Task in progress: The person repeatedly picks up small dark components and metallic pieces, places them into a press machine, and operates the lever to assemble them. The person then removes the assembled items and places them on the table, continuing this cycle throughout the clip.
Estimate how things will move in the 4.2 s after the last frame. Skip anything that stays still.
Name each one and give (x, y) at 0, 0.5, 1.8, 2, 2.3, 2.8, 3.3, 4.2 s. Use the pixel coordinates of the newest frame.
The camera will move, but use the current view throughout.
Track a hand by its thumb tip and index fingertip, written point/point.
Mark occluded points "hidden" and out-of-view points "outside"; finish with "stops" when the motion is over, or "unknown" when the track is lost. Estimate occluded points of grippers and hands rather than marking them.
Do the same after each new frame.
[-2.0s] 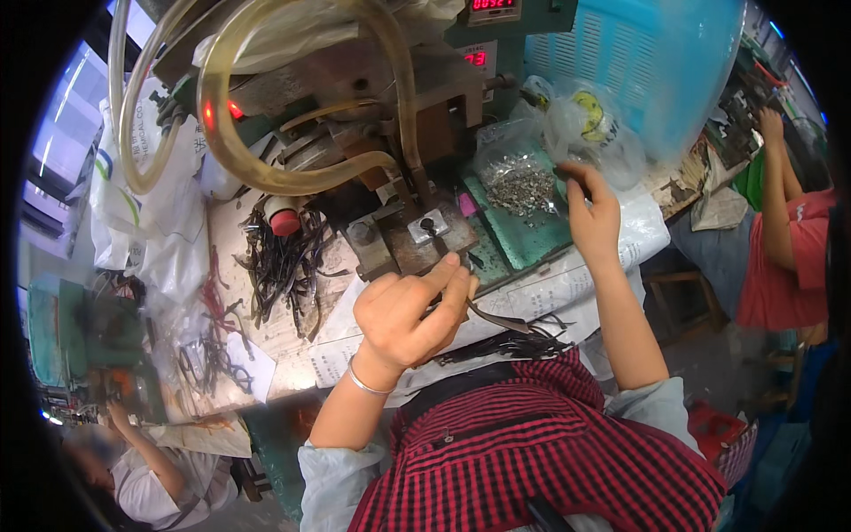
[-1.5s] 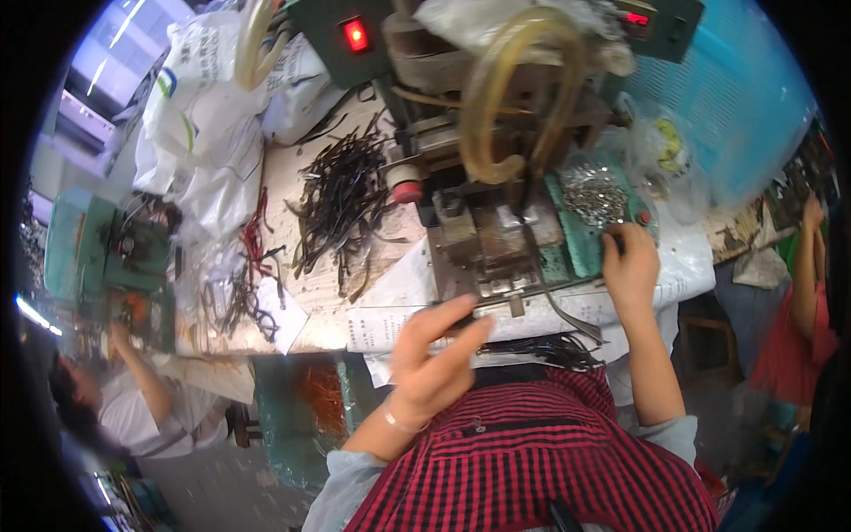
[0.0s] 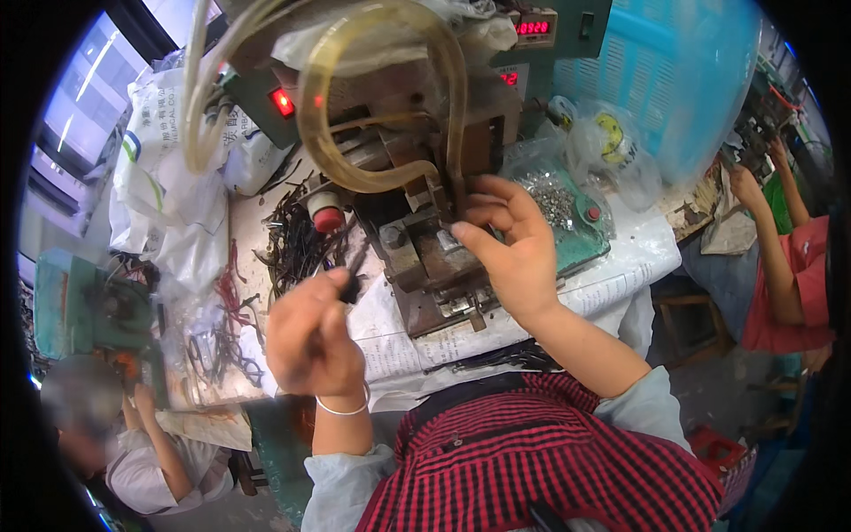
dark eyeglass temple arm: (340, 287) (495, 312) (490, 302) (490, 302) (490, 302) hidden hidden hidden
dark eyeglass temple arm: hidden hidden hidden (308, 241) (331, 258) (491, 307) (492, 306) (496, 300)
left hand: (337, 295)/(322, 288) (494, 288)/(496, 286) (295, 267)/(291, 267) (308, 247)/(305, 250) (332, 263)/(332, 264) (489, 283)/(485, 284) (485, 295)/(488, 284) (298, 285)/(293, 265)
right hand: (458, 230)/(471, 183) (583, 183)/(591, 163) (600, 253)/(599, 242) (517, 220)/(514, 205) (470, 225)/(485, 184) (521, 202)/(524, 148) (560, 244)/(564, 237) (566, 241)/(570, 236)

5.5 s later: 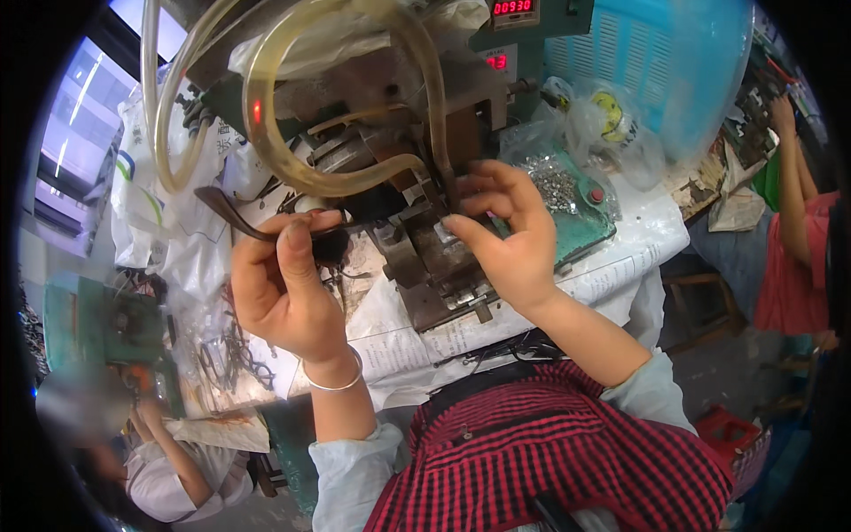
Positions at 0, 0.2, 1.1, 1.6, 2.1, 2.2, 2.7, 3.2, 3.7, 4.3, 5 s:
dark eyeglass temple arm: (273, 237) (321, 250) (489, 292) (489, 292) (489, 292) (489, 292) hidden hidden hidden hidden hidden
dark eyeglass temple arm: hidden hidden hidden hidden (313, 255) (324, 256) (387, 273) (497, 300) hidden hidden hidden
left hand: (288, 223)/(294, 225) (428, 285)/(421, 281) (417, 329)/(406, 317) (319, 284)/(306, 277) (308, 263)/(313, 270) (321, 262)/(328, 268) (398, 292)/(391, 292) (494, 271)/(490, 268) (336, 313)/(326, 307) (321, 305)/(315, 305) (300, 251)/(296, 245)
right hand: (452, 228)/(473, 168) (494, 234)/(487, 186) (559, 229)/(563, 226) (563, 224)/(564, 210) (523, 216)/(522, 199) (481, 206)/(481, 182) (468, 249)/(474, 179) (568, 215)/(569, 201) (577, 210)/(580, 194) (614, 217)/(614, 205) (460, 217)/(471, 167)

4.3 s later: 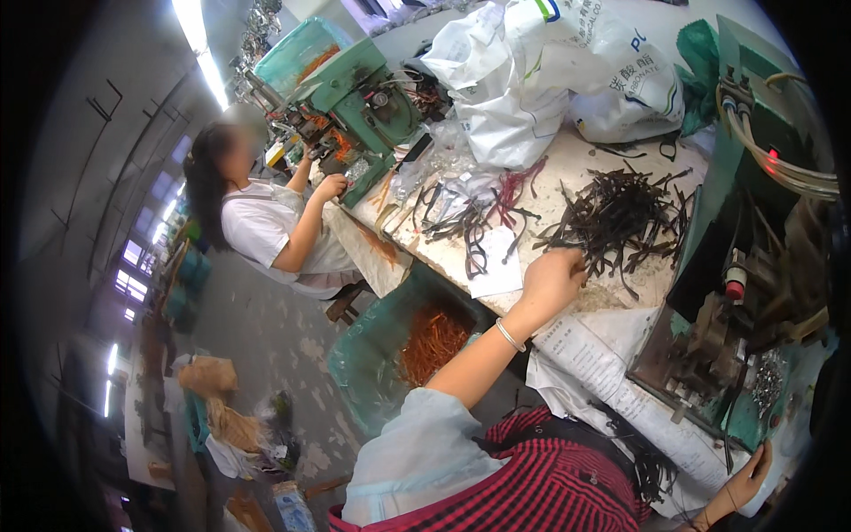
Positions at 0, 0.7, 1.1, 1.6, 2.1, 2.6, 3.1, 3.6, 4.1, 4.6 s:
dark eyeglass temple arm: hidden (714, 272) (727, 418) (721, 426) (730, 413) (730, 413) (730, 413) hidden hidden hidden
left hand: (588, 274)/(583, 268) (710, 266)/(715, 261) (723, 415)/(730, 412) (724, 413)/(729, 409) (543, 218)/(546, 208) (568, 222)/(566, 218) (613, 244)/(617, 234) (708, 401)/(717, 395) (722, 413)/(732, 407) (631, 344)/(643, 332)
right hand: (763, 448)/(769, 440) (752, 350)/(779, 327) (755, 400)/(762, 382) (746, 416)/(752, 415) (764, 412)/(769, 404) (752, 468)/(759, 460) (750, 354)/(774, 334) (750, 384)/(774, 340) (765, 412)/(773, 403) (754, 421)/(757, 418)

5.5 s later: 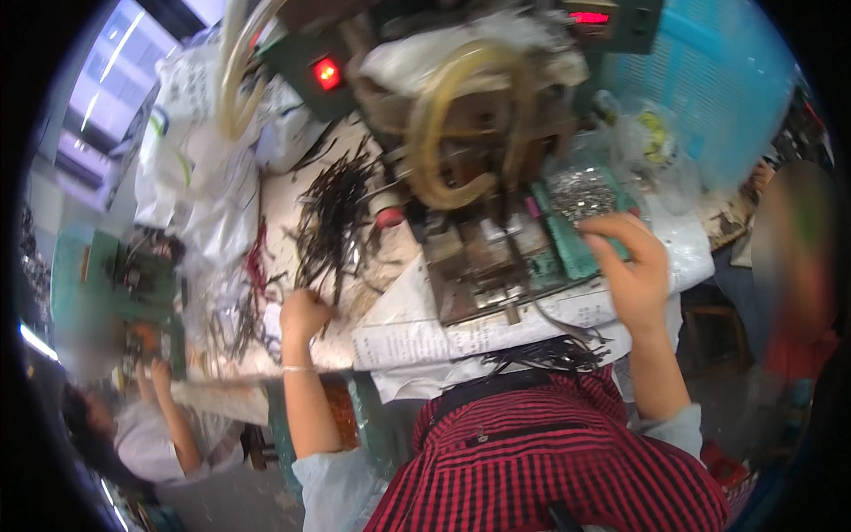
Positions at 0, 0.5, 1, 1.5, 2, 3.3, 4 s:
dark eyeglass temple arm: hidden (280, 246) (348, 282) (453, 295) (525, 302) (567, 293) hidden
dark eyeglass temple arm: hidden hidden hidden hidden hidden (339, 286) (364, 294)
left hand: (332, 313)/(322, 311) (286, 251)/(295, 257) (385, 261)/(373, 246) (447, 264)/(458, 256) (529, 280)/(535, 272) (334, 306)/(331, 302) (394, 283)/(379, 277)
right hand: (593, 238)/(589, 225) (498, 229)/(520, 174) (493, 226)/(518, 176) (524, 233)/(540, 168) (614, 211)/(613, 202) (645, 262)/(644, 249) (502, 230)/(523, 173)

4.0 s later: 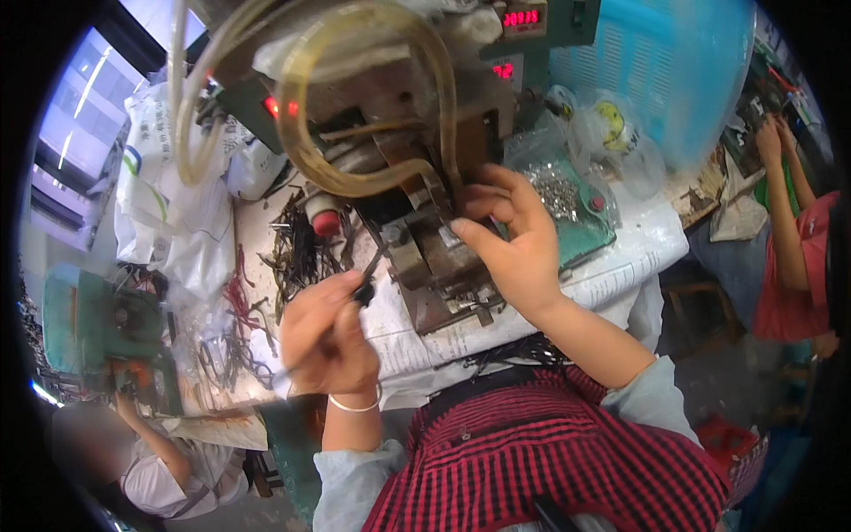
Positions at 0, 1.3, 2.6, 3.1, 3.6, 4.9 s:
dark eyeglass temple arm: (339, 313) (532, 277) hidden hidden hidden hidden
dark eyeglass temple arm: hidden hidden (413, 343) (499, 308) (532, 287) hidden
left hand: (356, 298)/(341, 294) (284, 315)/(281, 311) (435, 303)/(425, 298) (496, 285)/(493, 286) (325, 352)/(316, 348) (355, 287)/(345, 283)
right hand: (459, 237)/(475, 180) (563, 211)/(561, 203) (466, 262)/(474, 184) (563, 228)/(564, 216) (569, 220)/(568, 214) (464, 234)/(477, 178)

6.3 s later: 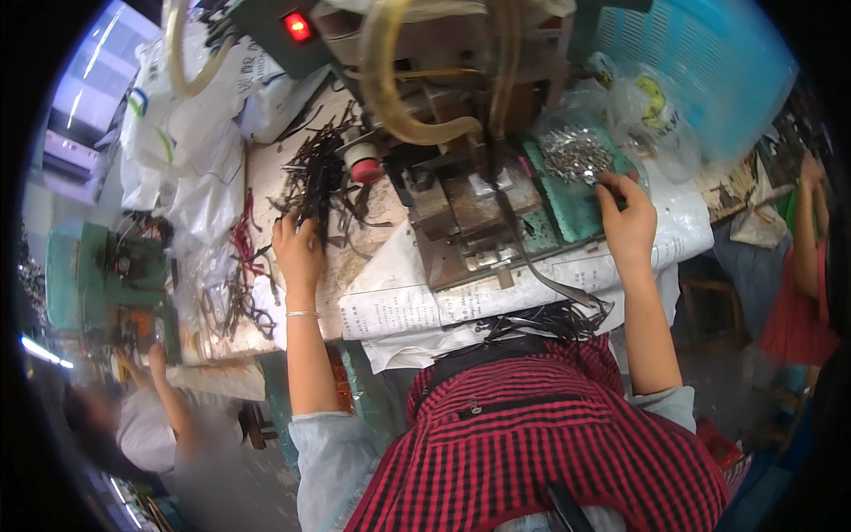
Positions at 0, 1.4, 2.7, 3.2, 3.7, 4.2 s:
dark eyeglass temple arm: hidden hidden (355, 205) (344, 223) (497, 266) (518, 271)
left hand: (310, 235)/(312, 227) (529, 244)/(524, 244) (347, 223)/(342, 221) (346, 223)/(344, 224) (504, 275)/(503, 260) (523, 260)/(525, 253)
right hand: (605, 191)/(607, 182) (604, 192)/(591, 170) (643, 214)/(643, 202) (509, 169)/(522, 130) (522, 199)/(523, 126) (588, 202)/(595, 190)

